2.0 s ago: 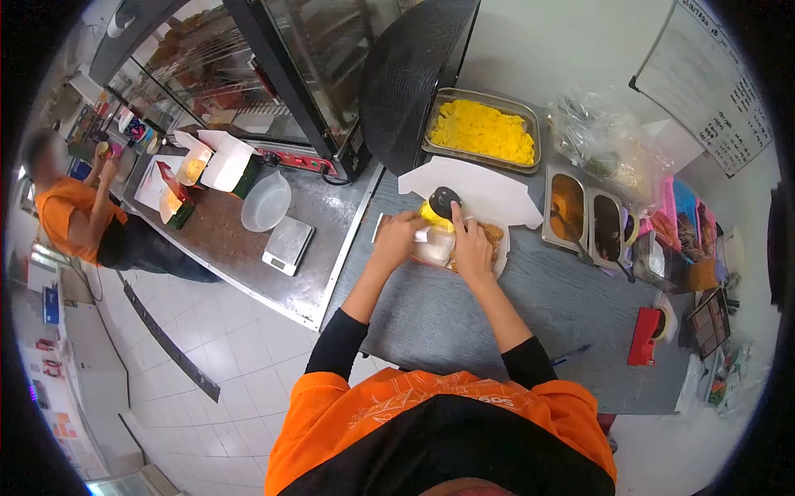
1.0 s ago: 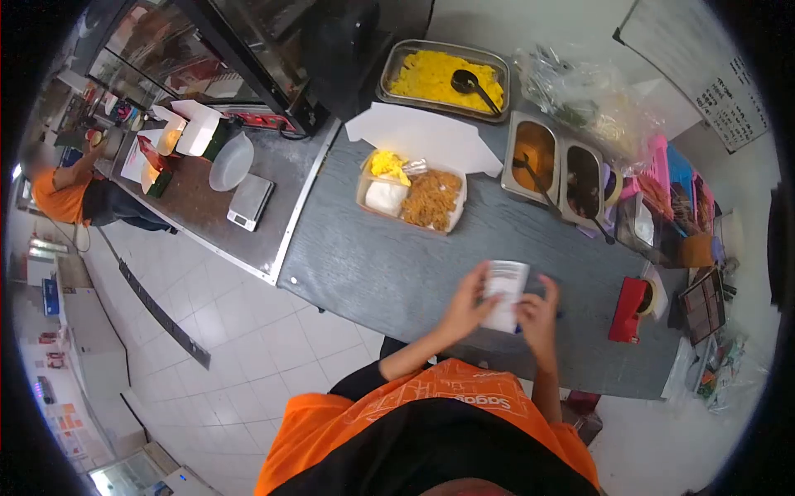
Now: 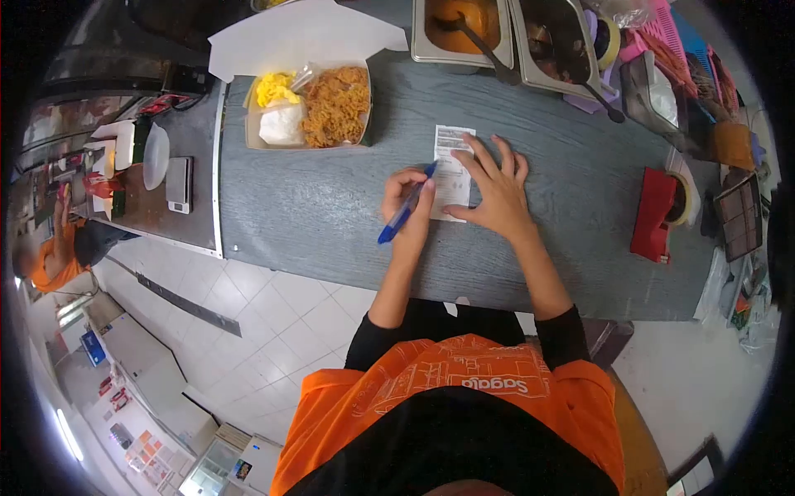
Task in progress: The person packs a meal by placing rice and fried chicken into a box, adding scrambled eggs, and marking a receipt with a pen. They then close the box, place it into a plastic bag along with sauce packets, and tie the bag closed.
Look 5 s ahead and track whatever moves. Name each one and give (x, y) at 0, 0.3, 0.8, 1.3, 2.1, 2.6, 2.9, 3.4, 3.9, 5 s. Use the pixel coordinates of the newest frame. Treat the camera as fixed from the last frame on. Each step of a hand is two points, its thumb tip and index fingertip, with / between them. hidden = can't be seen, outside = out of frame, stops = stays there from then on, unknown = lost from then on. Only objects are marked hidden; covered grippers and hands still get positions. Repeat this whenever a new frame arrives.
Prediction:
white paper receipt: (452, 172) (452, 167) (452, 168) (450, 169) (449, 170) (452, 170) (438, 182) (449, 165) stops
blue pen: (407, 205) (429, 219) (415, 218) (429, 238) (433, 247) (431, 184) (444, 159) stops
left hand: (424, 181)/(422, 176) (441, 190)/(435, 194) (427, 189)/(424, 196) (438, 201)/(436, 207) (448, 214)/(445, 218) (424, 162)/(418, 157) (349, 153)/(339, 121) (227, 60)/(231, 52) (251, 121)/(250, 101) (246, 152)/(247, 123)
right hand: (451, 212)/(461, 157) (454, 214)/(460, 152) (451, 216)/(461, 153) (454, 219)/(460, 152) (455, 220)/(450, 157) (453, 228)/(467, 152) (427, 227)/(433, 142) (350, 34)/(355, 31) (342, 119)/(328, 110) (332, 152)/(335, 101)

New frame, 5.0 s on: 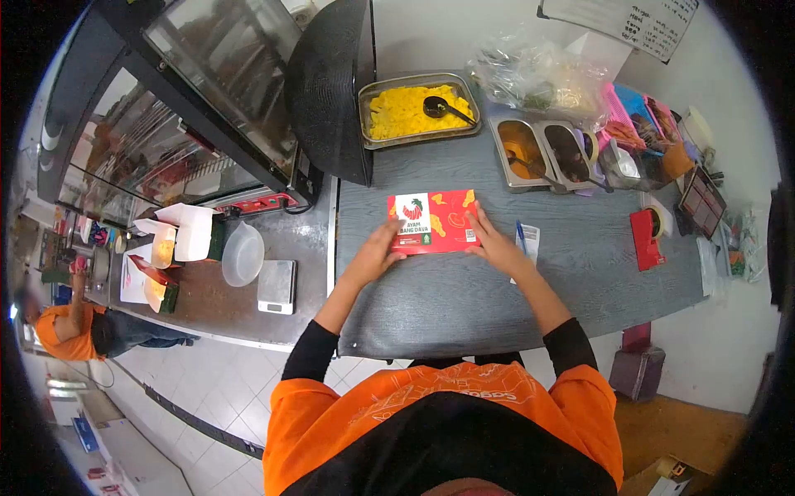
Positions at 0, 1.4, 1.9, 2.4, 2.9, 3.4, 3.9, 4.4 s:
red cardboard meal box: (434, 222) (590, 257) (599, 258) stops
white paper receipt: (527, 248) (527, 248) (527, 248) (527, 248) (526, 251) (616, 261) stops
left hand: (401, 248)/(403, 225) (655, 274)/(653, 262) (651, 271)/(647, 274) (595, 278)/(595, 285) (516, 259)/(511, 246) (618, 277)/(616, 261) (666, 258)/(661, 259) (641, 284)/(638, 284)
right hand: (468, 247)/(470, 213) (605, 290)/(608, 279) (610, 291)/(614, 281) (610, 289)/(614, 280) (612, 288)/(608, 277) (629, 268)/(639, 250) (621, 283)/(628, 267) (623, 283)/(634, 264)

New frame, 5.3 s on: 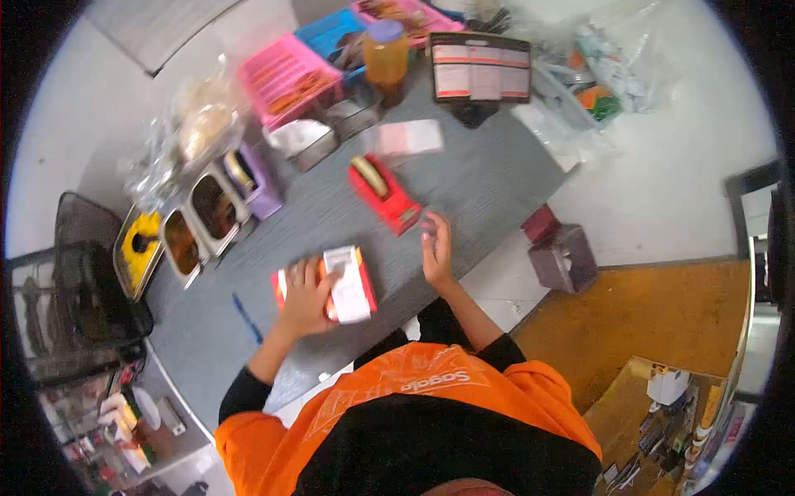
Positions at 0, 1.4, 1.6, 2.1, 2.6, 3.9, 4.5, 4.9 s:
red cardboard meal box: (323, 289) (452, 167) stops
white paper receipt: (348, 284) (471, 154) stops
clear plastic carrier bag: hidden (589, 134) (607, 146) (652, 131) (596, 158) (542, 182) (529, 203) (552, 168)
left hand: (337, 322)/(337, 272) (608, 159)/(610, 137) (599, 158)/(603, 136) (634, 159)/(632, 150) (574, 136)/(574, 132) (512, 208)/(505, 206) (512, 248)/(500, 241) (520, 202)/(513, 213)
right hand: (426, 234)/(432, 214) (607, 140)/(605, 141) (624, 143)/(623, 146) (704, 124)/(697, 115) (633, 146)/(632, 137) (559, 165)/(556, 165) (523, 97)/(529, 88) (576, 157)/(573, 157)

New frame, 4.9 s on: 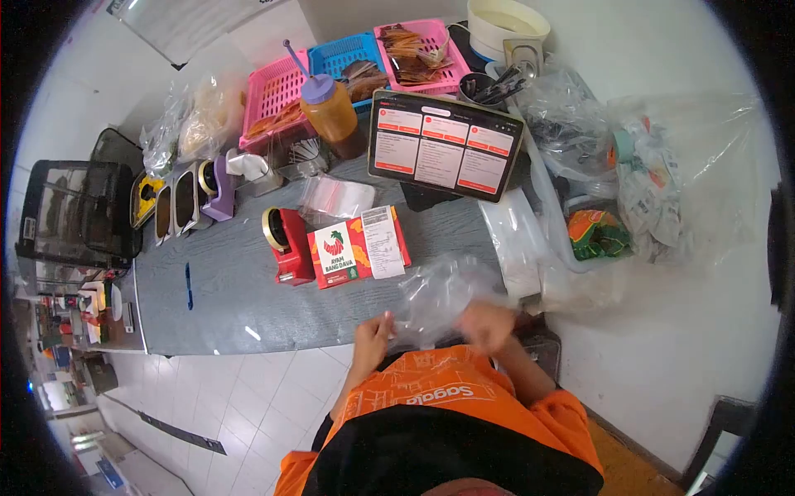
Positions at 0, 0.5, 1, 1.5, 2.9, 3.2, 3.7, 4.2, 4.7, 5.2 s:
red cardboard meal box: (359, 247) (359, 247) (359, 247) (359, 247) (359, 247) (359, 247) (358, 246) (521, 341) (447, 279) (412, 280)
white paper receipt: (383, 242) (383, 242) (383, 242) (383, 242) (383, 242) (383, 242) (386, 242) (500, 343) (478, 272) (443, 269)
clear plastic carrier bag: (445, 301) (451, 298) (408, 327) (378, 303) (431, 307) (421, 298) (465, 301) (433, 284) (473, 299) (411, 347)
left hand: (391, 317)/(389, 321) (407, 318)/(376, 291) (343, 334)/(345, 294) (248, 156)/(247, 154) (428, 337)/(426, 329) (423, 332)/(424, 320) (376, 278)/(382, 215) (494, 377)/(527, 319) (472, 308)/(483, 248) (446, 299)/(425, 243)
right hand: (465, 308)/(467, 305) (460, 326)/(434, 310) (469, 328)/(455, 317) (446, 299)/(444, 287) (503, 284)/(500, 271) (480, 310)/(502, 280) (546, 297)/(542, 286) (580, 267)/(528, 254) (557, 282)/(556, 225) (461, 397)/(448, 304)

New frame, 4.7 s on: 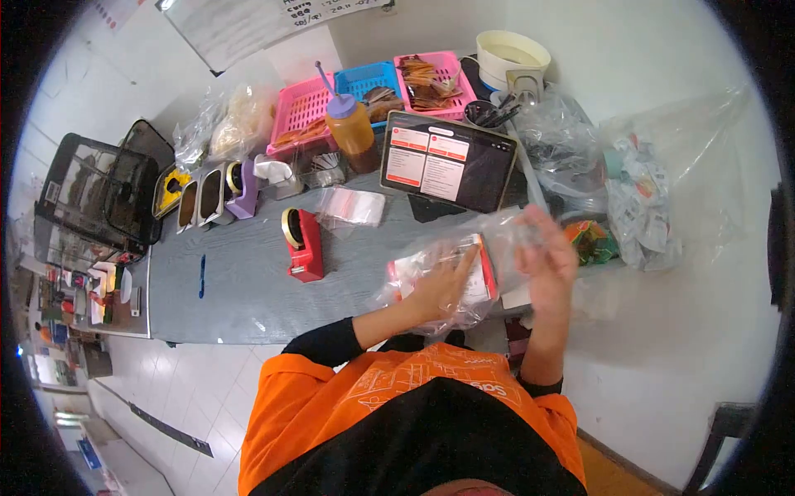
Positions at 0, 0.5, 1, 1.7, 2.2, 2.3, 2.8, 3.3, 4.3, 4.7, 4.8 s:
red cardboard meal box: (443, 278) (413, 283) (401, 288) (398, 274) (403, 266) (402, 259) (404, 251) (399, 286) (345, 258) (351, 262) (359, 264)
white paper receipt: (472, 273) (443, 274) (427, 273) (429, 263) (423, 243) (416, 236) (415, 238) (396, 241) (354, 247) (357, 248) (364, 250)
clear plastic carrier bag: (457, 270) (406, 285) (425, 272) (411, 251) (405, 262) (403, 260) (380, 269) (372, 269) (370, 276) (371, 279) (376, 285)
left hand: (465, 305)/(475, 247) (443, 301)/(426, 246) (367, 359)/(372, 326) (363, 255)/(369, 228) (456, 295)/(463, 281) (439, 290)/(438, 255) (389, 255)/(391, 250) (378, 273)/(383, 260) (353, 290)/(355, 280) (356, 290)/(353, 283) (361, 293)/(359, 285)
right hand: (528, 254)/(529, 211) (439, 338)/(429, 252) (490, 197)/(493, 155) (476, 182)/(487, 139) (404, 283)/(429, 241) (401, 271)/(417, 240) (379, 308)/(374, 267) (449, 246)/(430, 261) (319, 159)/(319, 156) (302, 148)/(302, 146) (303, 161)/(301, 158)

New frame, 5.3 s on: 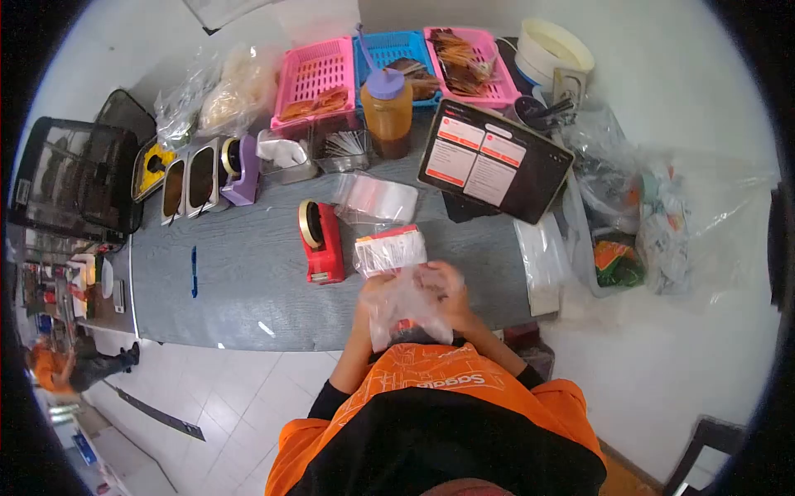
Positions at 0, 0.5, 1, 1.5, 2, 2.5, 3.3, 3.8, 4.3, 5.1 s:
red cardboard meal box: (396, 279) (395, 282) (395, 282) (395, 282) (395, 282) (395, 282) (395, 282) (390, 287) (433, 420) outside
clear plastic carrier bag: (402, 290) (405, 260) (406, 262) (403, 261) (403, 258) (406, 267) (406, 267) (389, 268) (438, 409) outside
thin white zip tie: (354, 210) (389, 276) (391, 277) (388, 277) (388, 289) hidden hidden hidden hidden hidden
left hand: (400, 303)/(397, 288) (395, 276)/(385, 258) (389, 283)/(376, 265) (385, 282)/(370, 266) (383, 288)/(380, 273) (312, 262)/(317, 270) (324, 304)/(283, 293) (342, 306)/(298, 300) (362, 329)/(316, 294) outside
right hand: (423, 291)/(425, 277) (406, 297)/(400, 285) (404, 290)/(403, 279) (403, 291)/(400, 283) (397, 289)/(400, 284) (430, 317)/(434, 315) (447, 300)/(450, 293) (393, 284)/(408, 265) (436, 436)/(441, 427) outside

